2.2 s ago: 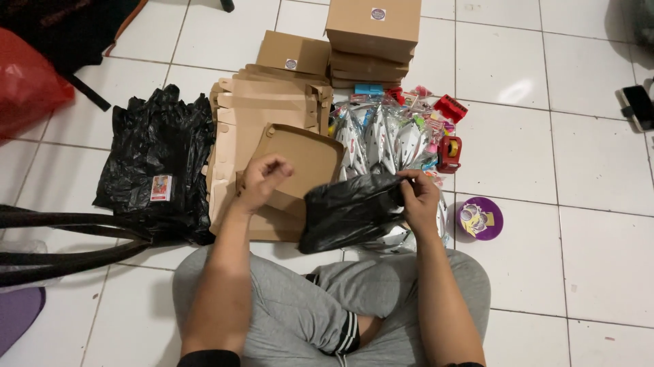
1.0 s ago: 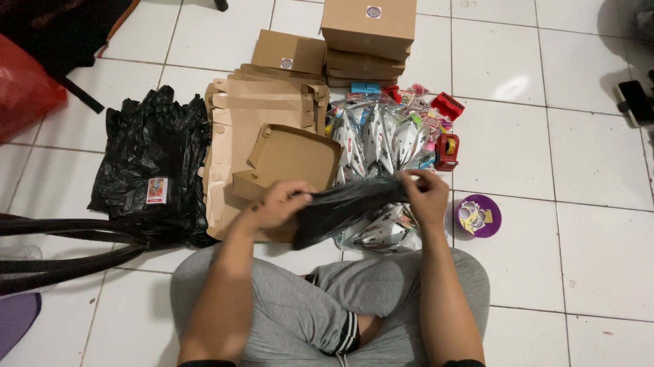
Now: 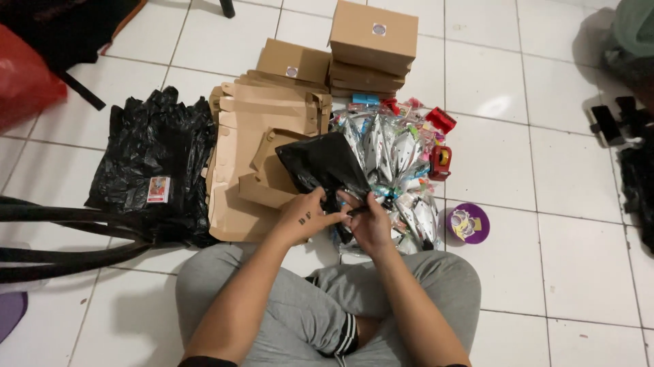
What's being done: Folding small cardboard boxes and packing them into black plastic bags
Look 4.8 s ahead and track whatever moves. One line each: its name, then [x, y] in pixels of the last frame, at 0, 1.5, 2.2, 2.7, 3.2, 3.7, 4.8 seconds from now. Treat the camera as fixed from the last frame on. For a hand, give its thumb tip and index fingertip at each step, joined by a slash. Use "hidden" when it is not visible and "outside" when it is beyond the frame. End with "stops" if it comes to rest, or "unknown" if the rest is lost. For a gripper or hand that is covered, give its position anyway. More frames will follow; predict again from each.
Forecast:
black plastic bag: [325, 168] [298, 154] [299, 155] [296, 153] [297, 154] [296, 150] [321, 155]
white toy in clear wrapper: [404, 151] [404, 151] [408, 162] [430, 160] [352, 223] [349, 212] [353, 208]
left hand: [342, 216]/[323, 203] [307, 192]/[308, 178] [312, 193]/[316, 178] [312, 192]/[323, 185] [307, 186]/[312, 170] [315, 192]/[327, 178] [335, 208]/[343, 199]
right hand: [380, 191]/[345, 190] [396, 178]/[418, 172] [399, 178]/[412, 177] [427, 173]/[438, 173] [377, 224]/[350, 183] [368, 212]/[360, 180] [357, 196]/[354, 177]

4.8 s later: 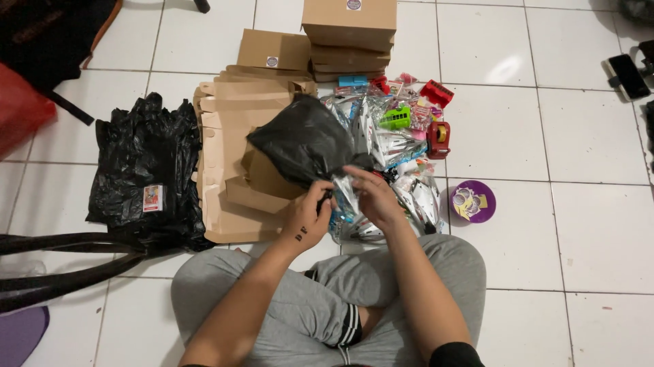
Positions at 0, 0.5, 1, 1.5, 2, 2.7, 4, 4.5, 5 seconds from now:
black plastic bag: [305, 145] [323, 142] [309, 157] [357, 164] [344, 159] [361, 165] [348, 171] [342, 161] [363, 168]
white toy in clear wrapper: [346, 196] [355, 173] hidden hidden hidden hidden hidden hidden hidden
left hand: [325, 198]/[333, 188] [332, 204]/[326, 175] [333, 204]/[340, 203] [361, 239]/[363, 205] [303, 157]/[284, 152] [356, 195]/[308, 168] [319, 185]/[312, 177] [297, 170]/[297, 171] [282, 153]/[311, 175]
right hand: [350, 182]/[346, 163] [345, 178]/[369, 147] [347, 188]/[345, 170] [368, 182]/[366, 181] [362, 193]/[369, 198] [347, 180]/[349, 174] [351, 195]/[346, 177] [411, 180]/[441, 135] [401, 180]/[399, 172]

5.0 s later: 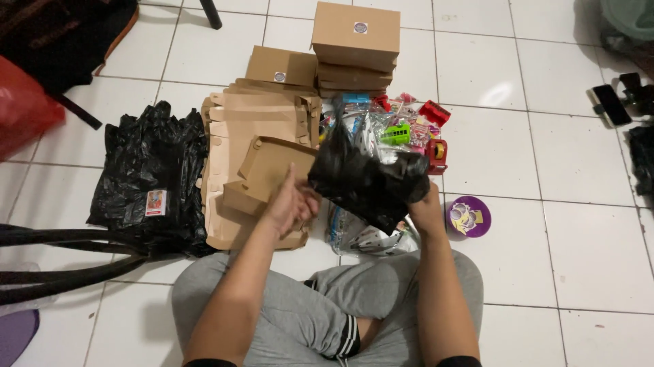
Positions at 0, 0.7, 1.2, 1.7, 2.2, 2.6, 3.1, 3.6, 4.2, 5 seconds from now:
black plastic bag: [366, 180] [354, 189] [351, 194] [354, 168] [338, 171] [355, 204] [355, 211] [319, 154] [338, 162] [315, 178]
left hand: [288, 163]/[315, 185] [328, 193]/[328, 183] [323, 192]/[321, 191] [337, 187]/[329, 177] [317, 179]/[310, 173] [333, 215]/[329, 192] [334, 217]/[333, 197] [307, 174]/[300, 168] [328, 180]/[315, 172] [303, 188]/[307, 188]
right hand: [402, 193]/[401, 185] [382, 203]/[379, 193] [375, 206]/[375, 200] [374, 189]/[379, 174] [397, 173]/[399, 176] [396, 186]/[425, 143] [438, 173]/[439, 165] [388, 204]/[364, 195] [359, 189]/[368, 172] [326, 222]/[321, 219]

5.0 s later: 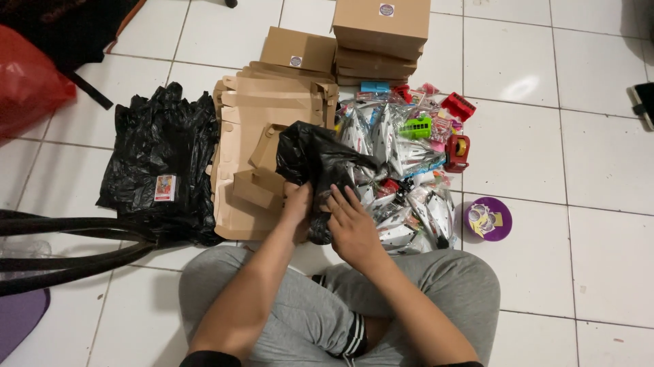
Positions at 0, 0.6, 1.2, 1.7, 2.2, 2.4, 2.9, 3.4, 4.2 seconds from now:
black plastic bag: [322, 171] [331, 170] [347, 180] [359, 207] [333, 195] [332, 190] [330, 186] [314, 176] [336, 190]
left hand: [310, 180]/[313, 179] [319, 177]/[317, 170] [335, 183]/[326, 170] [347, 203]/[345, 195] [327, 190]/[329, 178] [322, 183]/[320, 173] [332, 181]/[323, 170] [306, 163]/[294, 153] [328, 184]/[322, 177]
right hand: [332, 218]/[327, 215] [336, 212]/[336, 203] [359, 220]/[427, 158] [382, 194]/[381, 190] [335, 210]/[330, 202] [334, 210]/[328, 202] [319, 224]/[328, 199] [340, 215]/[336, 211] [341, 210]/[362, 175]

